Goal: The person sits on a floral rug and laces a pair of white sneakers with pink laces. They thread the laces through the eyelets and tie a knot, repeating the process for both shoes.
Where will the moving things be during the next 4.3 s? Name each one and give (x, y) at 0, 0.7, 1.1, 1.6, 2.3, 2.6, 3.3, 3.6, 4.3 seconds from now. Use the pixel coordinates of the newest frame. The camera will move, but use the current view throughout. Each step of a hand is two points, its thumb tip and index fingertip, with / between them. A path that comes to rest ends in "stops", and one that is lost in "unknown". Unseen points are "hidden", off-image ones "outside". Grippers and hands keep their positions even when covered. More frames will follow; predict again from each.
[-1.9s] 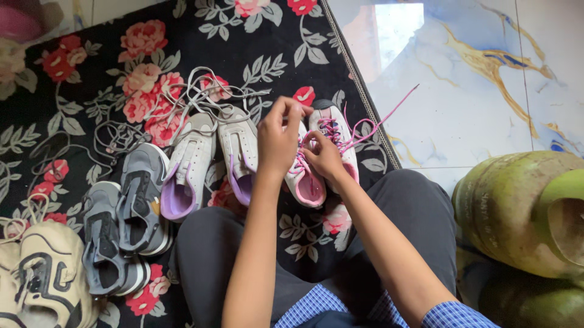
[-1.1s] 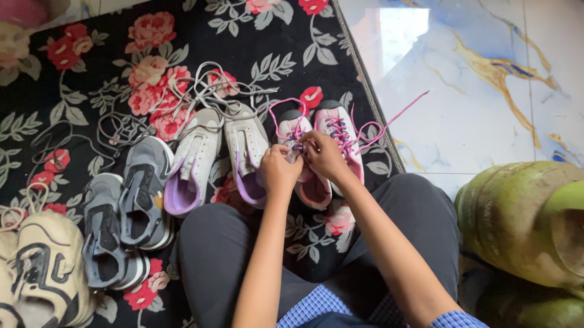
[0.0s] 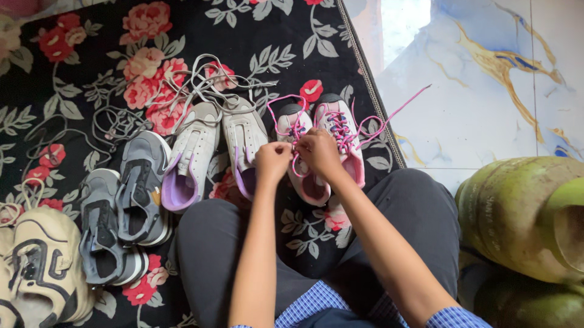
pink shoelace: (296, 132) (295, 126) (295, 136) (296, 136) (292, 134) (295, 134) (297, 135) (298, 136) (324, 196)
left hand: (289, 145)/(289, 146) (280, 139)/(278, 141) (293, 135)/(295, 140) (281, 123)/(285, 126) (287, 146)/(288, 135) (286, 145)/(285, 136) (289, 145)/(289, 140) (285, 144)/(286, 139) (277, 114)/(297, 119)
right hand: (298, 149)/(299, 145) (297, 150)/(293, 144) (288, 129)/(285, 123) (313, 146)/(310, 139) (304, 134)/(304, 120) (306, 144)/(307, 134) (308, 139)/(310, 131) (313, 126)/(315, 118) (311, 160)/(311, 147)

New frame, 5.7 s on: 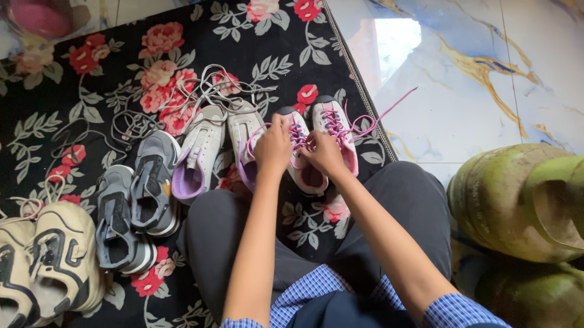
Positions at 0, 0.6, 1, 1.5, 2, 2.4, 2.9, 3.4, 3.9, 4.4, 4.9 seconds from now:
left hand: (287, 120)/(282, 122) (292, 144)/(289, 144) (289, 137)/(285, 136) (292, 145)/(288, 144) (298, 141)/(296, 141) (301, 140)/(298, 140) (303, 143)/(301, 140) (300, 146)/(299, 143) (297, 142)/(294, 140) (287, 147)/(287, 139) (299, 146)/(294, 141)
right hand: (299, 150)/(308, 139) (313, 145)/(312, 136) (338, 140)/(339, 140) (304, 148)/(308, 144) (317, 144)/(312, 137) (318, 144)/(312, 137) (307, 137)/(307, 140) (306, 141)/(308, 141) (364, 92)/(359, 94) (380, 74)/(380, 58) (310, 139)/(314, 137)

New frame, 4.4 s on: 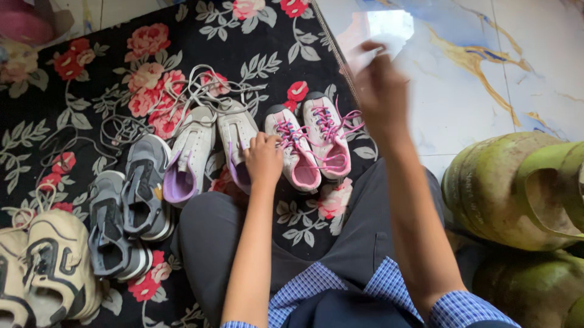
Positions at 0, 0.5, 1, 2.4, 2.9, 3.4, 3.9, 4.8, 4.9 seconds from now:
white and pink sneaker: (292, 149) (292, 150) (293, 146) (291, 148) (294, 146) (292, 149) (306, 170) (293, 147) (296, 149)
left hand: (278, 149)/(279, 141) (291, 148)/(286, 143) (291, 148)/(281, 145) (288, 153)/(281, 147) (288, 147)/(284, 146) (264, 124)/(265, 123) (314, 98)/(311, 93) (295, 131)/(294, 138) (292, 109)/(292, 126)
right hand: (365, 74)/(363, 58) (302, 140)/(306, 138) (329, 107)/(331, 103) (292, 147)/(292, 148) (294, 149)/(294, 145) (302, 135)/(301, 126) (295, 151)/(293, 141) (299, 151)/(307, 141) (301, 154)/(307, 147)

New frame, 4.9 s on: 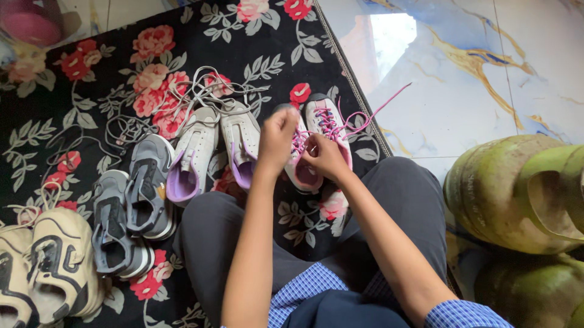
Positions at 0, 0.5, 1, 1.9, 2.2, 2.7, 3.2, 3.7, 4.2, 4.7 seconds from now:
pink shoelace: (297, 139) (305, 140) (299, 137) (297, 136) (300, 137) (301, 134) (288, 141) (294, 135) (292, 131) (291, 123)
left hand: (295, 109)/(295, 126) (291, 126)/(299, 119) (298, 151)/(294, 140) (298, 150)/(292, 144) (301, 149)/(293, 138) (305, 153)/(300, 139) (299, 153)/(287, 141) (287, 152)/(280, 141) (289, 153)/(284, 141) (291, 137)/(295, 124)
right hand: (303, 154)/(309, 148) (300, 148)/(304, 147) (311, 148)/(311, 150) (311, 149)/(308, 152) (315, 142)/(311, 146) (340, 115)/(335, 116) (377, 80)/(382, 68) (300, 154)/(300, 151) (298, 154)/(299, 154) (296, 150)/(290, 136)

